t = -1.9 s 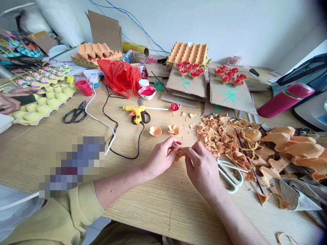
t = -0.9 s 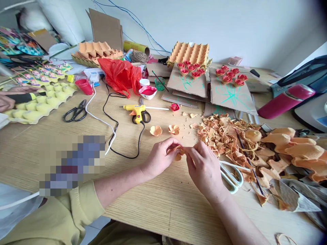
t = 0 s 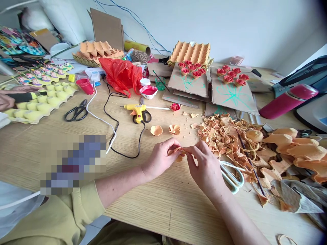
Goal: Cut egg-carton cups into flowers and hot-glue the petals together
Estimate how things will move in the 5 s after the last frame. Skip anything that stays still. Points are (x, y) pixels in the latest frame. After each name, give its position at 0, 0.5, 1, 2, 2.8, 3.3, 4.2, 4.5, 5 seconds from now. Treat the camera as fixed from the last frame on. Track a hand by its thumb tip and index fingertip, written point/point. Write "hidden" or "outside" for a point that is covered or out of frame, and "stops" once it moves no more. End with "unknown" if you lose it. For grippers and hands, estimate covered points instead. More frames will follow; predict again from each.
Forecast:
left hand: (184, 151)/(182, 152) (183, 150)/(182, 151) (182, 149)/(182, 150) (183, 150)/(181, 151) (184, 150)/(179, 149) (179, 146)/(182, 141) (183, 153)/(186, 151) (182, 150)/(187, 149) (183, 151)/(184, 148)

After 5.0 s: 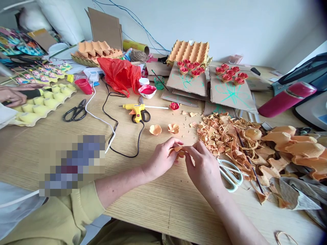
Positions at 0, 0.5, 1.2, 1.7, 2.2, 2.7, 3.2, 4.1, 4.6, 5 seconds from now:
left hand: (181, 149)/(183, 146) (182, 148)/(181, 147) (179, 149)/(181, 145) (183, 149)/(182, 149) (182, 149)/(182, 149) (183, 149)/(182, 151) (184, 149)/(181, 150) (184, 146)/(183, 142) (185, 157)/(185, 142) (179, 155)/(185, 143)
right hand: (188, 153)/(182, 152) (187, 152)/(182, 154) (187, 151)/(182, 149) (188, 150)/(184, 149) (188, 150)/(183, 151) (188, 150)/(183, 152) (188, 150)/(183, 152) (193, 148)/(191, 146) (191, 150)/(186, 150) (189, 151)/(185, 152)

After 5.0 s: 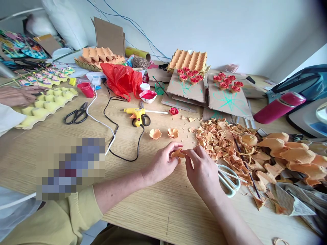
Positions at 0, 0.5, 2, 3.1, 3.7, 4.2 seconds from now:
orange egg-carton flower: (178, 154) (178, 156) (178, 154) (172, 156) (171, 158) (170, 158)
thin white stick: (220, 169) (218, 168) (218, 168) (235, 165) (242, 156) (245, 156)
left hand: (178, 159)/(184, 147) (180, 152)/(180, 153) (183, 151)/(179, 152) (178, 153)/(176, 155) (174, 155)/(172, 154) (170, 145)/(173, 150)
right hand: (188, 155)/(184, 156) (185, 156)/(181, 157) (187, 154)/(181, 154) (203, 150)/(198, 150) (211, 147)/(208, 147) (215, 144)/(212, 144)

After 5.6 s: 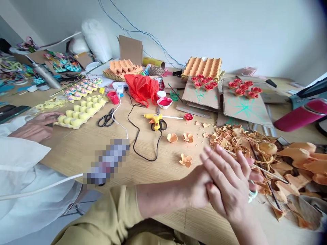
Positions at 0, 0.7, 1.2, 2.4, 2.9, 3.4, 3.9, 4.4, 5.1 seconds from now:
yellow hot glue gun: (155, 119) (155, 119) (155, 119) (153, 118) (159, 101) (227, 154) (225, 148) (223, 155) (209, 157)
left hand: (221, 156)/(239, 141) (179, 161)/(184, 150) (180, 162)/(184, 150) (176, 160)/(179, 160) (181, 181)/(181, 182) (179, 163)/(185, 151) (185, 166)/(194, 156) (188, 168)/(190, 160) (194, 176)/(190, 164)
right hand: (209, 187)/(203, 160) (267, 186)/(263, 183) (249, 192)/(246, 187) (153, 122)/(157, 119) (159, 115)/(160, 116) (218, 169)/(211, 161) (224, 164)/(215, 158) (211, 166)/(208, 158) (195, 164)/(196, 163)

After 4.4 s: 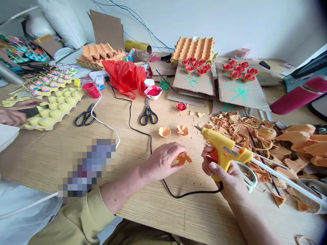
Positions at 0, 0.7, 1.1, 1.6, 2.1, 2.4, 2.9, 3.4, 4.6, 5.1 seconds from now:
yellow hot glue gun: (223, 147) (207, 151) (209, 150) (206, 156) (201, 155) (199, 156) (197, 158) stops
left hand: (185, 165)/(186, 156) (191, 172)/(186, 161) (189, 170)/(189, 161) (185, 166)/(184, 161) (182, 163)/(184, 161) (180, 164)/(182, 162) (178, 165)/(184, 163) (178, 165)/(183, 163) (178, 168)/(182, 165) (176, 167)/(180, 165)
right hand: (210, 161)/(205, 152) (192, 161)/(193, 158) (194, 158)/(195, 157) (192, 165)/(193, 161) (188, 164)/(190, 158) (186, 165)/(188, 159) (185, 168)/(188, 159) (186, 168)/(187, 159) (187, 167)/(187, 161) (185, 165)/(188, 161)

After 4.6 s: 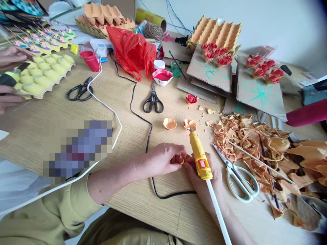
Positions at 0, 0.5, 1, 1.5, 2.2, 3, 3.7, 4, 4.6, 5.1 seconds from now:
orange egg-carton flower: (182, 159) (181, 159) (180, 145) (179, 145) (180, 145) (179, 143) (188, 155) (192, 160) (191, 161) (194, 160)
yellow hot glue gun: (201, 157) (200, 156) (217, 168) (209, 168) (208, 169) (218, 162) (229, 155) (218, 156) stops
left hand: (179, 165)/(184, 163) (177, 163)/(182, 162) (176, 149)/(180, 145) (175, 149)/(181, 144) (176, 149)/(182, 144) (177, 146)/(181, 143) (184, 156)/(187, 157) (186, 161)/(190, 163) (189, 164)/(190, 167) (191, 164)/(195, 162)
right hand: (190, 166)/(190, 159) (188, 164)/(191, 160) (205, 176)/(200, 172) (199, 175)/(195, 175) (198, 176)/(196, 177) unknown

